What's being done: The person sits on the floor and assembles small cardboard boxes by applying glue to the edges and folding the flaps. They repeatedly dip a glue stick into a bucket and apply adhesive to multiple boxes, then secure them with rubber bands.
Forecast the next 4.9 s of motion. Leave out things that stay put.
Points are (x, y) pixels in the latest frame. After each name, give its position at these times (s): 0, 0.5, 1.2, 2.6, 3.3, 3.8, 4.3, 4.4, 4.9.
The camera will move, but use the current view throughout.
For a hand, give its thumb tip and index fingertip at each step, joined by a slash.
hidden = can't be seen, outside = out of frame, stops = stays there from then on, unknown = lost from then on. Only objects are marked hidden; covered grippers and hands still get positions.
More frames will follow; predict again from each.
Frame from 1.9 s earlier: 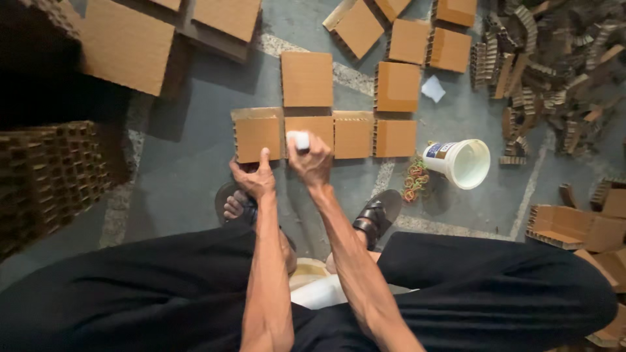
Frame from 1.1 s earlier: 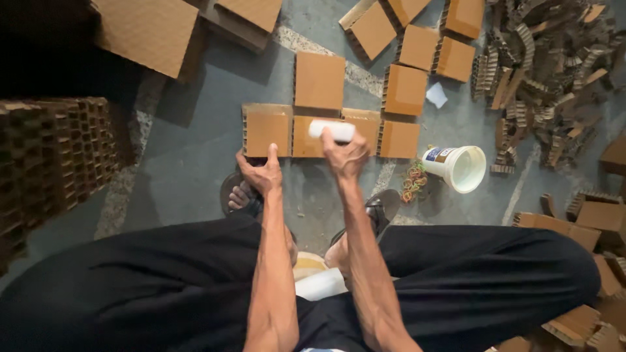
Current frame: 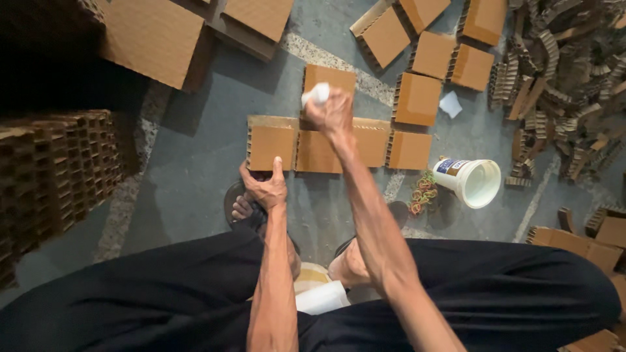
white foam glue applicator: (317, 95) (322, 110) (326, 144) (324, 145) (479, 120) (579, 149) (442, 213) (439, 204) (433, 202)
three-panel honeycomb cardboard corner: (306, 134) (284, 116) (285, 116) (275, 113) (260, 94) (261, 92) (244, 86) stops
left hand: (278, 158)/(253, 157) (252, 120)/(226, 88) (247, 118)/(222, 90) (248, 120)/(222, 91) (240, 134)/(222, 136) (283, 139)/(263, 122) (367, 167)/(377, 146) (363, 167)/(372, 146) (360, 166)/(363, 144)
right hand: (310, 99)/(311, 97) (316, 111)/(322, 99) (324, 150)/(328, 148) (320, 154)/(319, 146) (494, 125)/(507, 115) (596, 175)/(610, 157) (450, 219)/(453, 210) (444, 211)/(448, 202) (453, 207)/(454, 197)

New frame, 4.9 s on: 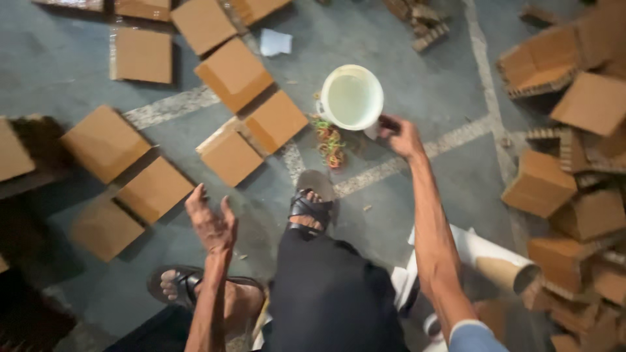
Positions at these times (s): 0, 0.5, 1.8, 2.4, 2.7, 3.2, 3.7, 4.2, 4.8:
white foam glue applicator: (373, 130) (360, 154) stops
three-panel honeycomb cardboard corner: (247, 118) (241, 135) (211, 166) (218, 179) (213, 193) (210, 191) (202, 191) (190, 199) (176, 211)
left hand: (225, 200)/(201, 186) (233, 193)/(210, 190) (172, 166)/(151, 144) (211, 189)/(203, 162) (221, 183)/(214, 150) (219, 167)/(213, 139) (226, 151)/(209, 132) (226, 155)/(209, 135) (229, 159)/(214, 139)
right hand: (387, 127)/(384, 114) (291, 135)/(292, 107) (256, 155)/(250, 132) (249, 163)/(239, 136) (241, 175)/(245, 148) (231, 160)/(237, 143) (232, 181)/(233, 150) (309, 149)/(300, 125) (311, 157)/(314, 150)

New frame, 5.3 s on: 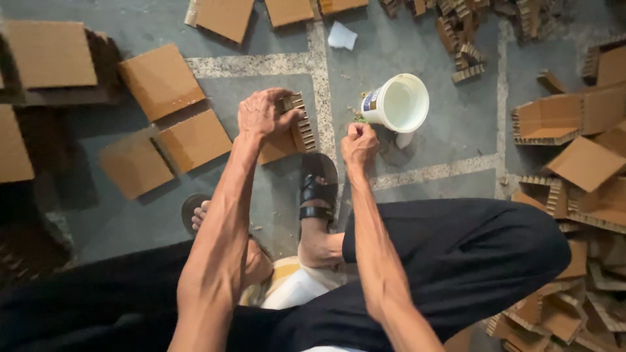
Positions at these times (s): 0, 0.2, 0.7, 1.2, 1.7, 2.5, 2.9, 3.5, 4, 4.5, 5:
three-panel honeycomb cardboard corner: (285, 130) (285, 138) (298, 139) (298, 139) (298, 139) (298, 139) (298, 139) (298, 139) (295, 121) (299, 128) (299, 111)
yellow rubber band: hidden (317, 120) (311, 112) (315, 112) (314, 115) (321, 121) (274, 122) (274, 135) (301, 126) (296, 118) (291, 112)
left hand: (298, 112)/(290, 93) (299, 113)/(290, 93) (290, 114)/(297, 93) (297, 117)/(301, 112) (292, 116)/(287, 117) (305, 121)/(297, 121) (214, 100)/(229, 100) (255, 143)/(243, 111) (297, 117)/(254, 68) (297, 121)/(261, 74) (187, 125)/(138, 119)
right hand: (350, 125)/(350, 125) (321, 119)/(318, 118) (311, 111)/(307, 111) (310, 113)/(305, 115) (326, 108)/(323, 108) (343, 110)/(341, 108) (327, 125)/(324, 114) (294, 144)/(302, 108) (304, 155)/(305, 123) (284, 156)/(302, 145) (306, 135)/(334, 142)

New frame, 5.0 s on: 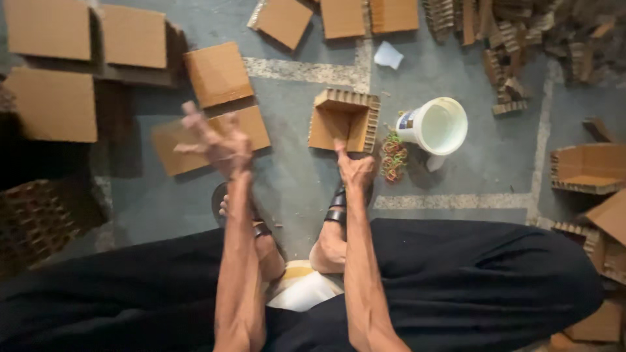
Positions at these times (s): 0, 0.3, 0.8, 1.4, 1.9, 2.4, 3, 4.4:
three-panel honeycomb cardboard corner: (208, 115) (208, 123) (225, 112) (228, 121) (222, 126) (237, 132) (235, 144) (242, 149)
three-panel honeycomb cardboard corner: (344, 121) (315, 117) (321, 107) stops
yellow rubber band: (333, 121) (306, 112) (300, 97) (300, 97) (300, 97) (300, 97) (300, 97) hidden
left hand: (233, 120)/(191, 109) (188, 156)/(156, 161) (208, 147)/(169, 147) (177, 117)/(174, 102) (197, 114)/(182, 97) (212, 122)/(198, 106) (223, 137)/(229, 121) (244, 141)/(240, 118)
right hand: (339, 146)/(365, 156) (303, 146)/(343, 154) (270, 155)/(286, 135) (278, 126)/(291, 84) (256, 127)/(268, 97) (268, 134)/(267, 105) (261, 148)/(257, 119) (251, 141)/(258, 120)

